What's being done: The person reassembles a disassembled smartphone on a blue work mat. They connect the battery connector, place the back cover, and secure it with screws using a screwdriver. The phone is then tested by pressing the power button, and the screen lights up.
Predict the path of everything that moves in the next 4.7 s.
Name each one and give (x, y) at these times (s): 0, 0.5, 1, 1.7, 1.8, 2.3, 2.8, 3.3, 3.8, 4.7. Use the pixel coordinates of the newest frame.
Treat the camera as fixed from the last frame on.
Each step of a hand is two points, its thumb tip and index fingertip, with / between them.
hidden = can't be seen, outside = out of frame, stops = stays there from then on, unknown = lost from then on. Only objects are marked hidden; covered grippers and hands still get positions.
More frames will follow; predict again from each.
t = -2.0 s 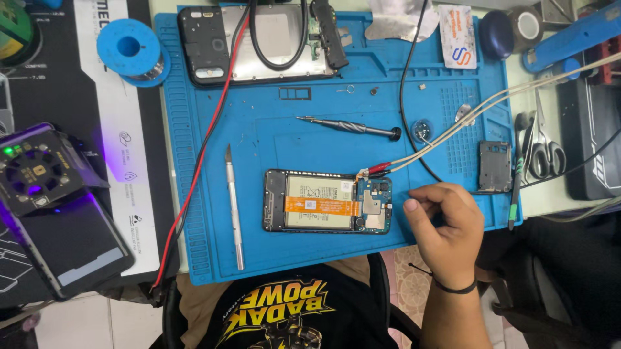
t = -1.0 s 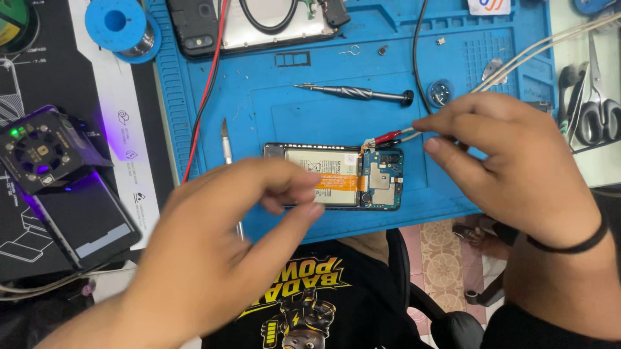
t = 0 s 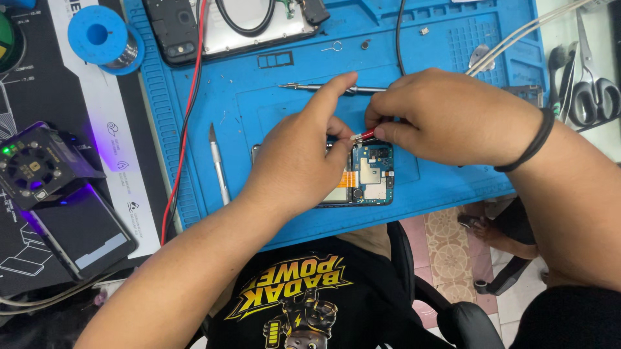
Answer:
white test lead with red and black alligator clips: (369, 136) (369, 136) (369, 134) (369, 133) (369, 134) (369, 134) (369, 134) (370, 133) (370, 133) (399, 130)
left hand: (348, 146)/(351, 76) (350, 144)/(353, 78) (349, 144)/(355, 82) (349, 141)/(357, 86) stops
right hand: (384, 135)/(374, 125) (382, 137)/(374, 127) (381, 136)/(374, 127) (383, 135)/(375, 125) (382, 135)/(374, 125) (382, 136)/(373, 126) (383, 135)/(373, 126) (385, 135)/(375, 125) (386, 133)/(377, 124) (395, 153)/(385, 120)

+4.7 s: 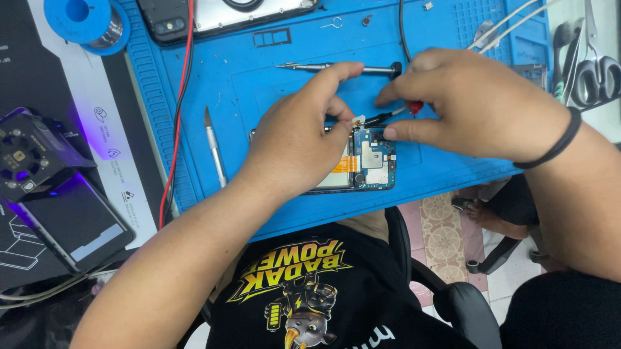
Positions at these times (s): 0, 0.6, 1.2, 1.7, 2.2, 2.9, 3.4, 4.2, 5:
opened smartphone with orange flex cable: (342, 163) (342, 163) (342, 163) (342, 163) (342, 163) (342, 163) (342, 163) (342, 163) (318, 131)
white test lead with red and black alligator clips: (400, 112) (409, 121) (430, 160) stops
small white connector tab: (358, 121) (357, 121) (356, 128) (358, 125) (359, 124) (360, 122) (416, 109) (557, 157) hidden
left hand: (344, 128)/(357, 70) (346, 125)/(358, 66) (342, 135)/(364, 75) (347, 132)/(366, 75) (349, 131)/(358, 75) (349, 130)/(356, 73) (341, 136)/(347, 74) (312, 183)/(312, 106) (316, 180)/(298, 96)
right hand: (394, 137)/(384, 103) (411, 136)/(405, 119) (380, 147)/(377, 120) (369, 134)/(369, 121) (368, 133)/(372, 126) (375, 128)/(368, 116) (441, 112)/(442, 103) (567, 171)/(568, 159) (491, 209)/(505, 196)

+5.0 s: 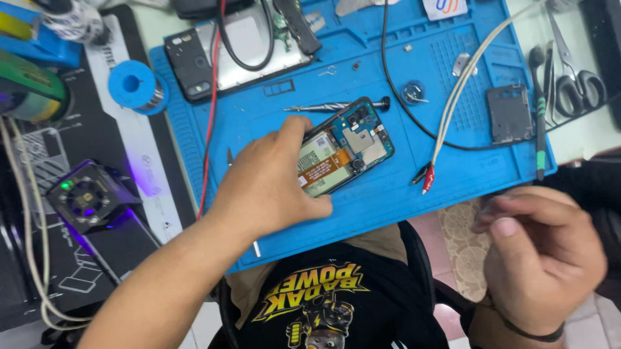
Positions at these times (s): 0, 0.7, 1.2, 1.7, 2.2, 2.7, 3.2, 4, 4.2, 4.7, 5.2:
opened smartphone with orange flex cable: (322, 158) (352, 204) (356, 214) (360, 214) (358, 212) (357, 188) (336, 173) (346, 170) (346, 170) (346, 176) (338, 188)
left hand: (328, 203)/(307, 129) (319, 203)/(332, 200) (336, 225)/(335, 216) (343, 235)/(341, 214) (339, 227)/(347, 211) (318, 244)/(281, 208) (308, 249)/(280, 227) (308, 250)/(279, 226) (317, 254)/(289, 229) (315, 260)/(286, 223) (304, 218)/(316, 183)
right hand: (500, 219)/(512, 206) (365, 209)/(352, 171) (353, 220)/(359, 176) (357, 217)/(357, 185) (356, 209)/(352, 179) (328, 198)/(311, 166) (330, 194)/(300, 153) (352, 220)/(329, 182) (352, 225)/(329, 188) (373, 208)/(324, 152) (382, 218)/(332, 156)

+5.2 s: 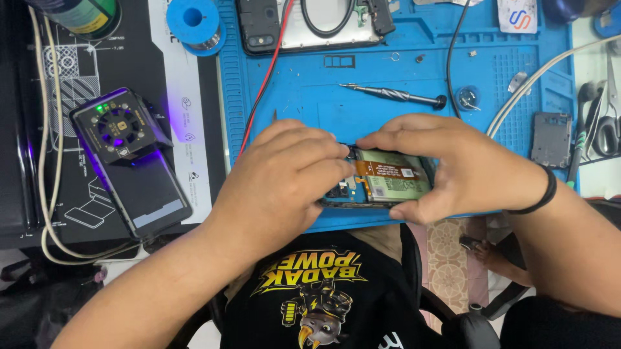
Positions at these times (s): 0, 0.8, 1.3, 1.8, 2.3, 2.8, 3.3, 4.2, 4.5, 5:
left hand: (323, 200)/(347, 167) (325, 189)/(337, 169) (325, 186)/(334, 169) (324, 185)/(333, 168) (329, 187)/(334, 169) (329, 184)/(334, 169) (329, 187)/(330, 171) (325, 186)/(332, 168) stops
right hand: (399, 217)/(363, 145) (402, 185)/(390, 176) (404, 184)/(394, 176) (407, 184)/(399, 175) (409, 183)/(399, 175) (408, 184)/(398, 174) (404, 184)/(393, 174) stops

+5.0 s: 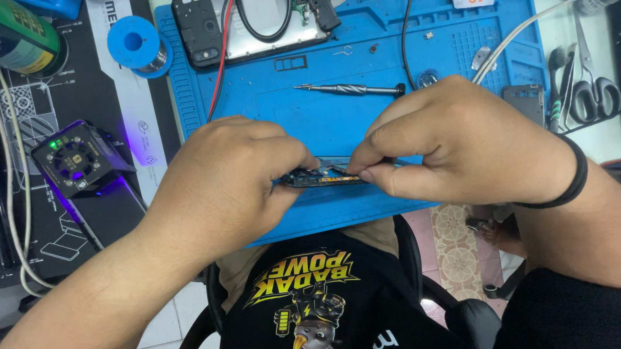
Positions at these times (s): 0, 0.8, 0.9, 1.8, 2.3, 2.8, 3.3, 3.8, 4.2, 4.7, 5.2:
opened smartphone with orange flex cable: (340, 173) (337, 174) (336, 174) (335, 174) (335, 174) (340, 160) (349, 144) (351, 139) (351, 135) (345, 126) (337, 116)
left hand: (301, 192)/(304, 171) (298, 192)/(301, 173) (296, 192)/(301, 173) (290, 193)/(297, 173) (293, 193)/(299, 172) (304, 172)/(303, 150) (308, 156)/(305, 133) (310, 149)/(301, 129) (309, 141)/(300, 122) (306, 137)/(288, 109) (303, 132)/(292, 110)
right hand: (371, 181)/(359, 172) (367, 183)/(356, 174) (365, 184)/(355, 175) (363, 185)/(354, 178) (363, 183)/(353, 176) (363, 158)/(356, 153) (364, 137)/(355, 129) (367, 129)/(352, 118) (362, 120)/(351, 109) (363, 116)/(346, 99) (369, 125)/(359, 103)

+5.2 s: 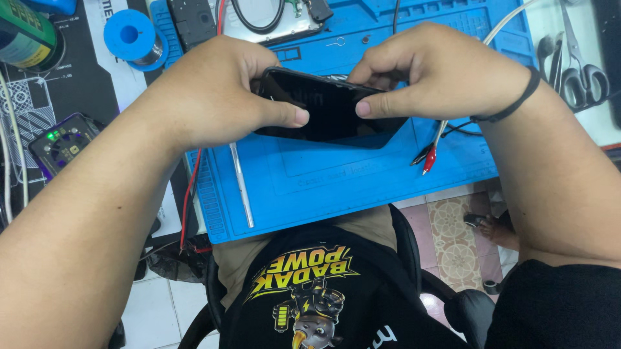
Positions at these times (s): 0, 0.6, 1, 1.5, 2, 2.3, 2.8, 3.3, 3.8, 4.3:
opened smartphone with orange flex cable: (332, 109) (334, 111) (338, 111) (344, 111) (348, 113) (344, 109) (349, 133) (346, 98) (354, 141) (348, 146)
left hand: (299, 125)/(287, 103) (299, 121)/(298, 103) (298, 123)/(302, 101) (299, 123)/(306, 100) (301, 125)/(306, 108) (304, 125)/(299, 107) (312, 149)/(307, 128) (312, 112)/(304, 96) (307, 171)/(305, 140) (334, 256)/(320, 206)
right hand: (364, 116)/(354, 95) (363, 106)/(352, 93) (366, 102)/(354, 90) (370, 102)/(359, 90) (376, 102)/(367, 95) (372, 107)/(363, 86) (379, 131)/(369, 116) (373, 96)/(367, 73) (376, 158)/(363, 144) (358, 188)/(348, 162)

